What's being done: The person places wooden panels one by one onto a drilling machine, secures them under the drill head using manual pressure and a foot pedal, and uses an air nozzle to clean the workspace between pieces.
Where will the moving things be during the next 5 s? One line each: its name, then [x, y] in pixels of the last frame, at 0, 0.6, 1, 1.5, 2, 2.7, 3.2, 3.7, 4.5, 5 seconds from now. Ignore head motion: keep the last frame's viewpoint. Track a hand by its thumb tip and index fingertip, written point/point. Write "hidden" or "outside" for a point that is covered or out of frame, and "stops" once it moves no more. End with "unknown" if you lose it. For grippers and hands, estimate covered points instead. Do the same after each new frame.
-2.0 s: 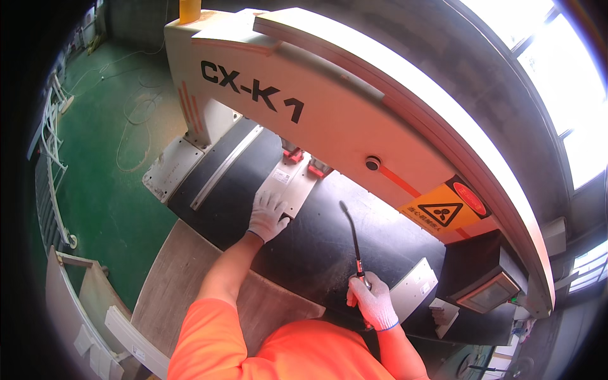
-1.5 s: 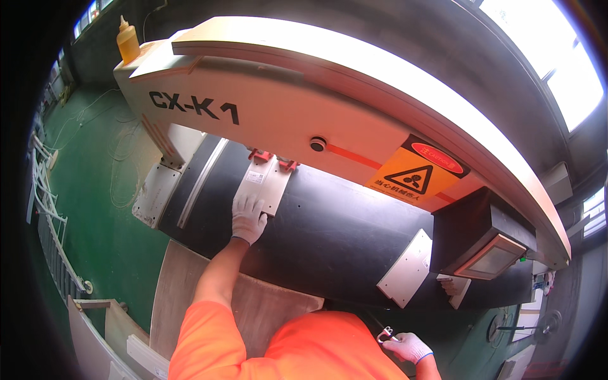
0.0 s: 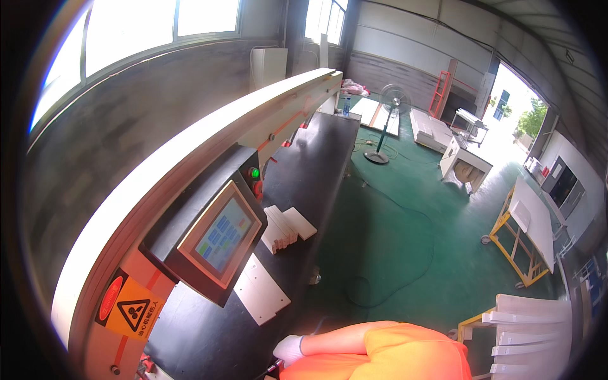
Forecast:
air blow gun with long black nozzle: [274, 366] [282, 363] [280, 354] [283, 347] [282, 339] [283, 354] [283, 344] [285, 342] [257, 350] [273, 353]
pair of short pale wooden panels with label: hidden outside outside outside outside outside outside outside [224, 354] [248, 344]
left hand: outside outside outside outside outside outside outside outside [263, 364]/[230, 375] [288, 373]/[256, 370]
right hand: [287, 365]/[288, 360] [291, 364]/[292, 354] [286, 359]/[289, 349] [288, 354]/[294, 343] [289, 348]/[295, 337] [290, 359]/[290, 348] [287, 352]/[294, 340] [291, 349]/[297, 338] [263, 358]/[276, 358] [284, 360]/[288, 358]

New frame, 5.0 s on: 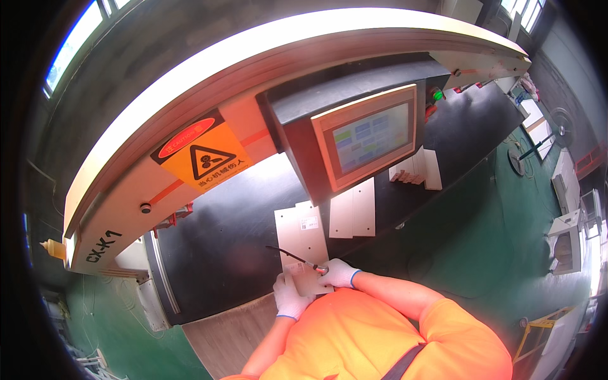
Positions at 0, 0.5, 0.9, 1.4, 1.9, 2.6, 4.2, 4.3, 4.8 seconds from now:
air blow gun with long black nozzle: [316, 268] [359, 217] [366, 221] [398, 221] [400, 213] [310, 321] [336, 263] [336, 261] [323, 258]
pair of short pale wooden panels with label: [302, 245] [332, 211] [340, 209] [346, 218] [371, 200] hidden hidden hidden hidden
pair of short pale drilled wooden panels: [352, 209] [365, 207] [363, 207] [384, 212] [381, 193] hidden [376, 196] stops
long narrow pale wooden panel: hidden hidden hidden hidden hidden outside [241, 286] [246, 289] [268, 272]
left hand: [311, 294]/[288, 271] [334, 241]/[312, 226] [341, 234]/[331, 229] [341, 230]/[341, 225] [362, 196]/[359, 197] outside [266, 326]/[239, 321] [266, 326]/[241, 318] [256, 277]/[253, 261]
right hand: [319, 281]/[324, 281] [362, 228]/[365, 234] [367, 232]/[371, 227] [392, 236]/[393, 237] [399, 227]/[400, 229] [323, 323]/[320, 308] [341, 273]/[350, 267] [338, 271]/[347, 266] [332, 266]/[334, 265]

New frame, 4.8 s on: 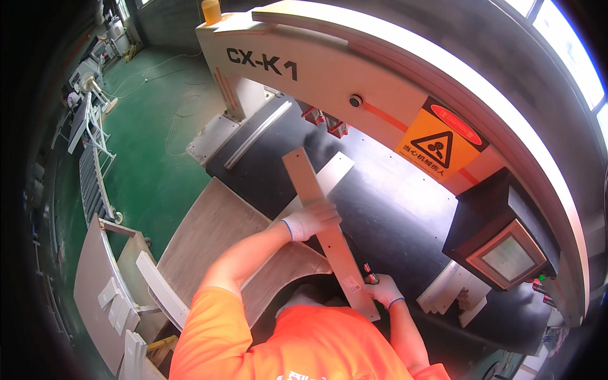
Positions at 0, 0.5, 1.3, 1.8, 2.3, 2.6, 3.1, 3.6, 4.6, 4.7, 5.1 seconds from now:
air blow gun with long black nozzle: [370, 275] [370, 260] [315, 225] [314, 204] [325, 199] [359, 189] [353, 178] [378, 256] [381, 247] [384, 245] [386, 245]
long narrow pale wooden panel: [331, 236] [363, 229] [310, 204] [307, 191] [303, 191] [305, 189] [305, 188] [305, 188] [299, 195] stops
long narrow pale wooden panel: [289, 210] [302, 200] [289, 192] [284, 178] [280, 178] [282, 178] [282, 175] [283, 176] [277, 184] stops
left hand: [319, 227]/[336, 218] [302, 218]/[297, 202] [262, 280]/[266, 259] [258, 257]/[264, 237] [255, 251]/[259, 227] [254, 251]/[256, 224] [255, 248]/[255, 219] [256, 246]/[237, 214] [277, 246]/[242, 232] [277, 246]/[245, 231] [277, 247]/[248, 233]
right hand: [366, 286]/[368, 287] [362, 270]/[367, 254] [306, 239]/[312, 222] [305, 216]/[313, 200] [316, 205]/[320, 207] [345, 195]/[340, 200] [344, 184]/[332, 193] [367, 264]/[368, 272] [375, 251]/[376, 260] [378, 250]/[379, 260] [383, 248]/[382, 258]

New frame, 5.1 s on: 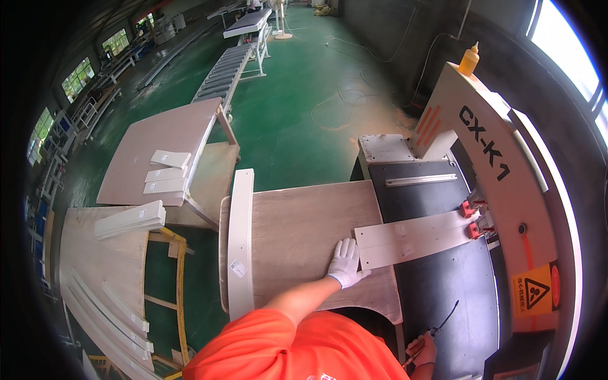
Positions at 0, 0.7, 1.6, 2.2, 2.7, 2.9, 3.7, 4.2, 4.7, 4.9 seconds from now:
air blow gun with long black nozzle: [432, 332] [431, 335] [433, 333] [429, 334] [431, 333] [431, 332] [413, 356] [409, 360] [425, 351] [422, 333]
long narrow pale wooden panel: [418, 250] [421, 247] [419, 246] [417, 246] [421, 246] [420, 245] [421, 242] [419, 247] [401, 299] [405, 290]
long narrow pale wooden panel: [413, 231] [415, 227] [414, 226] [412, 226] [417, 226] [415, 224] [416, 222] [417, 226] [419, 291] [420, 299]
right hand: [429, 332]/[421, 338] [424, 337]/[416, 339] [427, 332]/[418, 338] [425, 329]/[418, 337] [426, 330]/[416, 336] [427, 330]/[417, 335] [402, 355]/[396, 360] [401, 358]/[394, 364] [415, 350]/[415, 354] [410, 337]/[413, 339]

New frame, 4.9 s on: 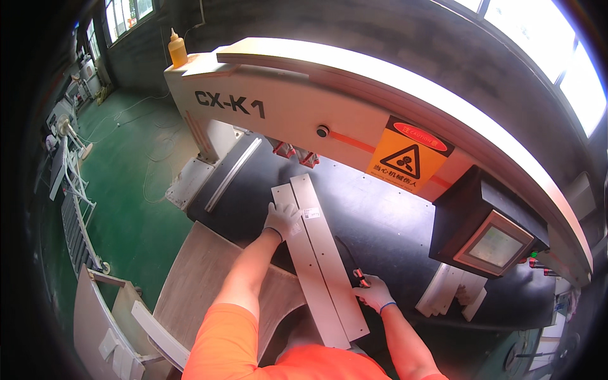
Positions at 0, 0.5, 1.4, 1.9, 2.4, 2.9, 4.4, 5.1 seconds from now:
air blow gun with long black nozzle: [360, 276] [319, 278] [290, 238] [285, 237] [295, 235] [332, 208] [354, 280] [356, 275]
long narrow pale wooden panel: [308, 264] [287, 254] [266, 223] [263, 221] [262, 221] [262, 221] [254, 223] [255, 224]
long narrow pale wooden panel: [328, 256] [307, 257] [283, 231] [279, 229] [279, 229] [281, 228] [274, 233] [274, 234]
left hand: [290, 221]/[297, 211] [285, 322]/[275, 298] [253, 296]/[256, 270] [250, 294]/[251, 268] [248, 293]/[249, 268] [247, 291]/[246, 265] [259, 292]/[229, 272] [261, 286]/[231, 263]
right hand: [354, 290]/[360, 288] [312, 292]/[315, 289] [282, 253]/[293, 236] [279, 253]/[288, 234] [290, 249]/[294, 247] [321, 219]/[319, 225] [351, 290]/[355, 295] [351, 282]/[352, 289]

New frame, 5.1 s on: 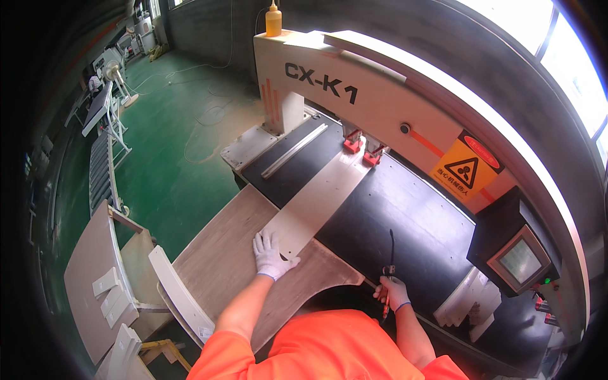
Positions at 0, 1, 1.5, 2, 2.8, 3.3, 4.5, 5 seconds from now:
air blow gun with long black nozzle: [389, 271] [389, 271] [389, 270] [390, 270] [363, 291] [398, 296] [384, 296] [336, 281]
long narrow pale wooden panel: [308, 200] [307, 198] [308, 199] [308, 199] [307, 198] [310, 195] [312, 198] [331, 258]
long narrow pale wooden panel: [324, 215] [323, 212] [324, 213] [324, 213] [323, 212] [325, 209] [329, 212] [312, 253]
left hand: [297, 261]/[273, 232] [295, 261]/[274, 233] [295, 261]/[275, 233] [296, 261]/[275, 233] [300, 256]/[276, 221] [300, 252]/[279, 219] [300, 253]/[279, 220] [325, 330]/[288, 310]
right hand: [383, 277]/[382, 283] [383, 277]/[382, 283] [383, 276]/[382, 283] [383, 276]/[383, 283] [361, 300]/[368, 303] [390, 299]/[389, 306] [379, 300]/[379, 306] [333, 290]/[335, 297]

